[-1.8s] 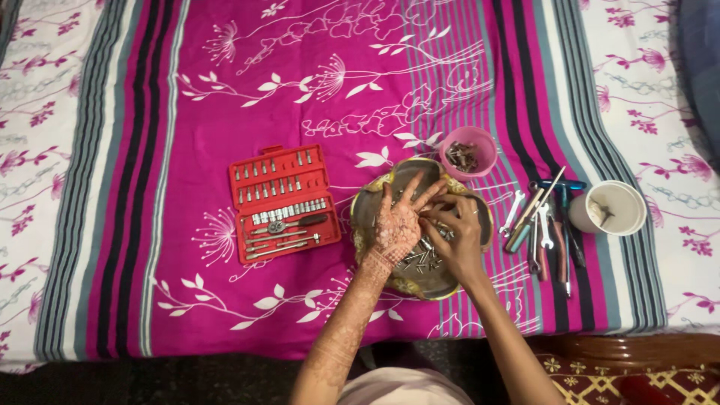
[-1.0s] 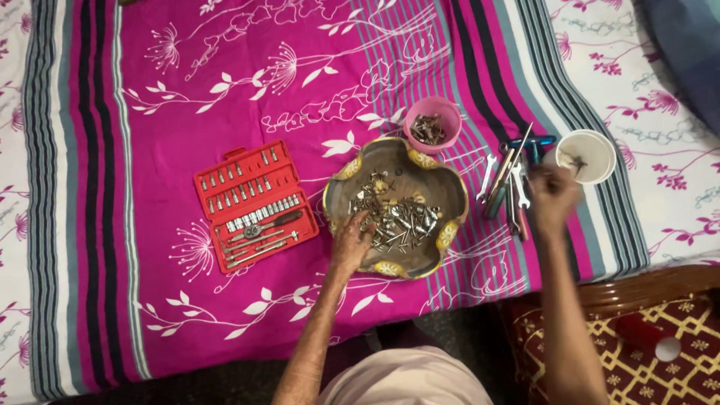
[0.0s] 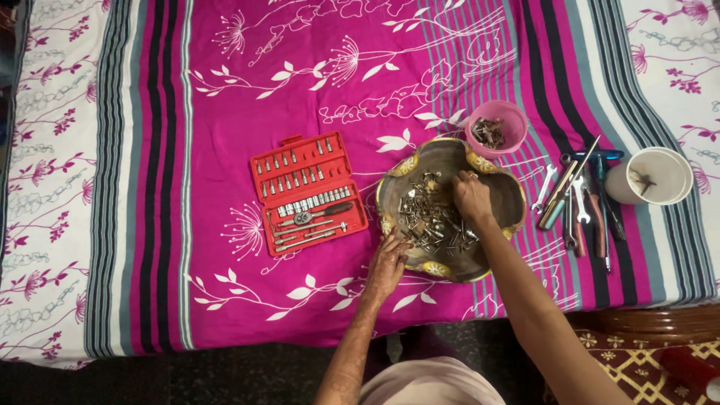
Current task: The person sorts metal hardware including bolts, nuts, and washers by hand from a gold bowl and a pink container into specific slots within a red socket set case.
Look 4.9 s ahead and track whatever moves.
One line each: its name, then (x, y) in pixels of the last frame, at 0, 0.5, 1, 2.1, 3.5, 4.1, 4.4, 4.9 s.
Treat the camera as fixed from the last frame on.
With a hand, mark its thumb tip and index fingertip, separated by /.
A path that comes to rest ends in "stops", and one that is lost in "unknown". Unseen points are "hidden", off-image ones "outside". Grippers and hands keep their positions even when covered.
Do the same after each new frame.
right hand: (458, 186)/(455, 184) (481, 134)/(491, 124) (459, 231)/(461, 212) (444, 247)/(436, 244) (466, 182)/(461, 175) (431, 198)/(433, 193) (490, 146)/(491, 143) (466, 190)/(463, 179)

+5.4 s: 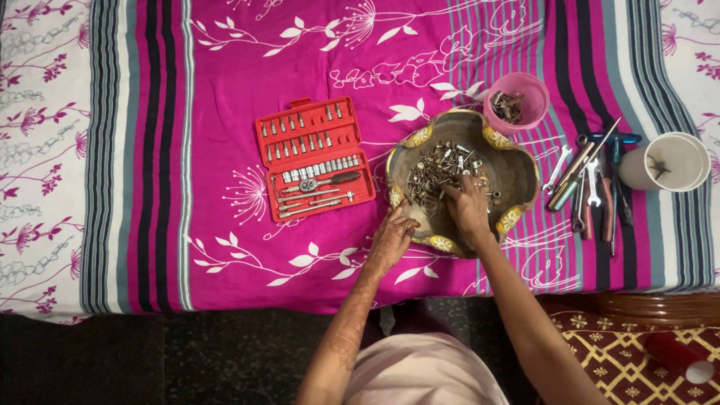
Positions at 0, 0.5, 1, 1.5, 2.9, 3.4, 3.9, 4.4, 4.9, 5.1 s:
silver socket bit: hidden hidden (456, 178) (438, 177) (299, 145) hidden hidden hidden hidden hidden
left hand: (413, 231)/(418, 228) (414, 235)/(419, 230) (430, 215)/(430, 207) (436, 193)/(437, 177) (294, 139)/(300, 138) (317, 128)/(310, 126) (315, 133)/(312, 129) (308, 122)/(309, 120) (302, 113)/(305, 115) (326, 117)/(324, 122)
right hand: (448, 198)/(442, 184) (449, 207)/(439, 198) (463, 186)/(458, 178) (452, 186)/(449, 175) (401, 200)/(405, 192) (394, 198)/(401, 194) (402, 203)/(410, 190) (396, 197)/(404, 189) stops

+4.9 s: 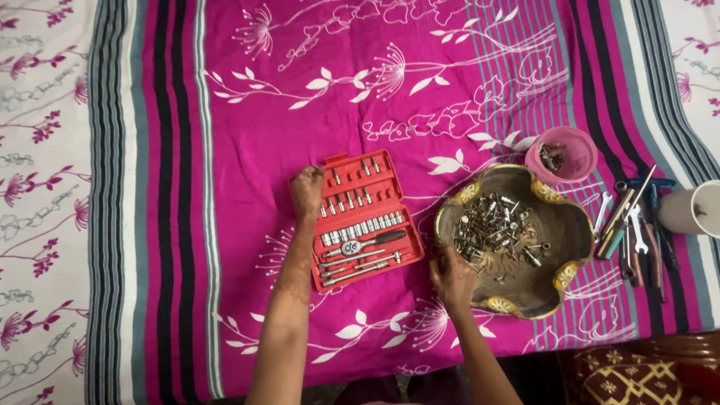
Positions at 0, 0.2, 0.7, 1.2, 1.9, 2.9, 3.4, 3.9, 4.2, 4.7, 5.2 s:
left hand: (319, 169)/(322, 170) (346, 172)/(342, 175) (350, 179)/(342, 174) (348, 182)/(337, 179) (313, 177)/(314, 164) (331, 180)/(324, 165) (329, 182)/(328, 171) (329, 182)/(329, 175) (329, 191)/(320, 173) (330, 188)/(313, 161) (324, 187)/(313, 164)

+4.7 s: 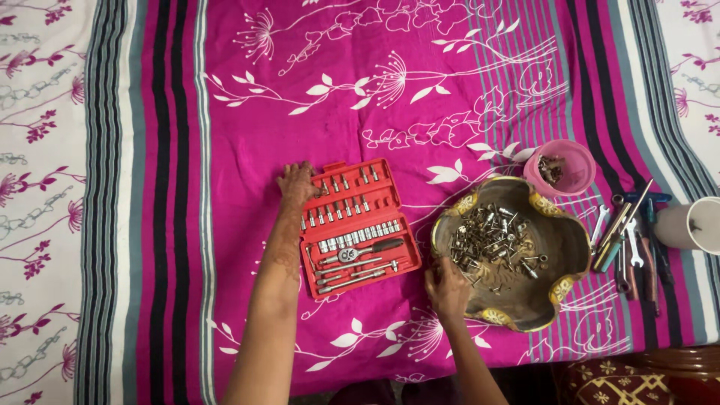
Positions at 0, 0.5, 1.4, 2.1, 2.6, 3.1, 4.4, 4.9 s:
silver socket bit: hidden hidden hidden (505, 239) (523, 257) (408, 253) (342, 179) (336, 181)
left hand: (325, 194)/(309, 166) (319, 194)/(308, 170) (462, 310)/(454, 291) (460, 299)/(458, 282) (518, 269)/(513, 252) (408, 265)/(403, 252) (346, 182)/(342, 179) (345, 186)/(332, 184)
right hand: (429, 271)/(437, 261) (424, 264)/(432, 253) (502, 217)/(501, 208) (516, 239)/(513, 232) (533, 267)/(525, 263) (453, 267)/(446, 264) (425, 268)/(430, 277) (422, 268)/(433, 277)

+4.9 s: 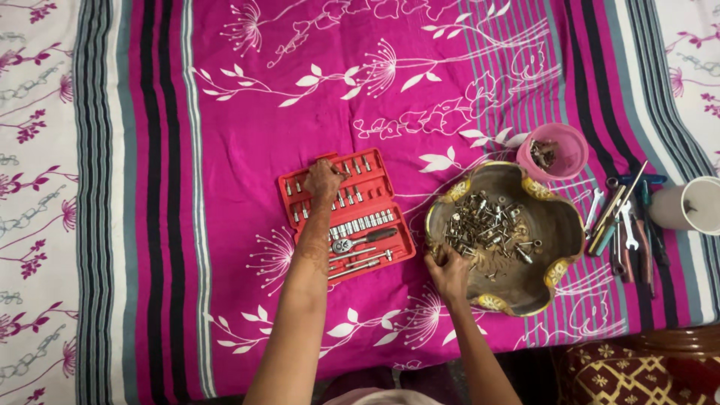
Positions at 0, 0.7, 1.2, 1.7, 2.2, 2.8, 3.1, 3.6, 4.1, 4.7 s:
silver socket bit: hidden hidden hidden (504, 217) (450, 223) (360, 175) (367, 163) (369, 163) hidden hidden
left hand: (349, 176)/(336, 175) (348, 189)/(350, 177) (384, 242)/(383, 231) (381, 260)/(381, 248) (452, 225)/(446, 214) (364, 176)/(366, 174) (364, 166)/(366, 165) (367, 166)/(367, 163) (372, 175)/(357, 168) (386, 197)/(381, 193)
right hand: (428, 255)/(439, 264) (425, 244)/(437, 253) (493, 217)/(479, 204) (498, 220)/(496, 210) (463, 233)/(467, 211) (422, 234)/(423, 226) (422, 232)/(423, 215) (419, 234)/(418, 216) (419, 236)/(419, 219) (417, 230)/(421, 208)

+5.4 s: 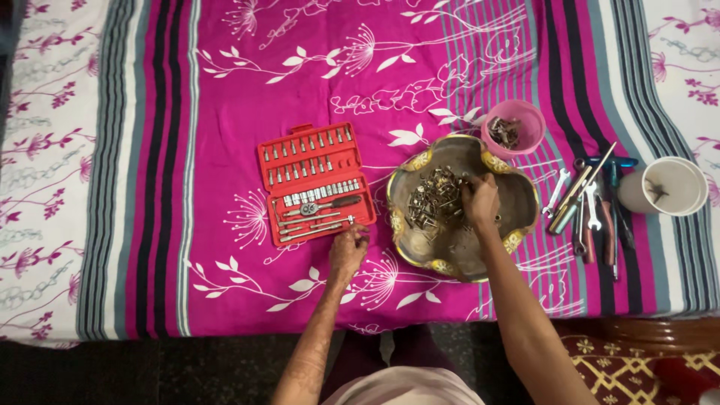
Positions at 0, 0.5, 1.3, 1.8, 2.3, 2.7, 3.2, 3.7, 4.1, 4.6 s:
silver socket bit: hidden hidden (479, 193) (410, 198) (372, 197) (335, 172) (283, 188) (279, 187) (277, 199) (282, 200)
left hand: (368, 238)/(367, 231) (368, 255)/(368, 245) (378, 241)/(381, 231) (405, 206)/(404, 196) (374, 210)/(374, 201) (340, 178)/(340, 178) (282, 183)/(286, 183) (279, 184)/(282, 182) (270, 195)/(278, 198) (280, 200)/(282, 196)
right hand: (463, 186)/(468, 178) (467, 188)/(471, 185) (480, 197)/(481, 184) (416, 208)/(417, 196) (393, 208)/(391, 204) (383, 217)/(389, 206) (378, 212)/(385, 212) (381, 210)/(390, 218) stops

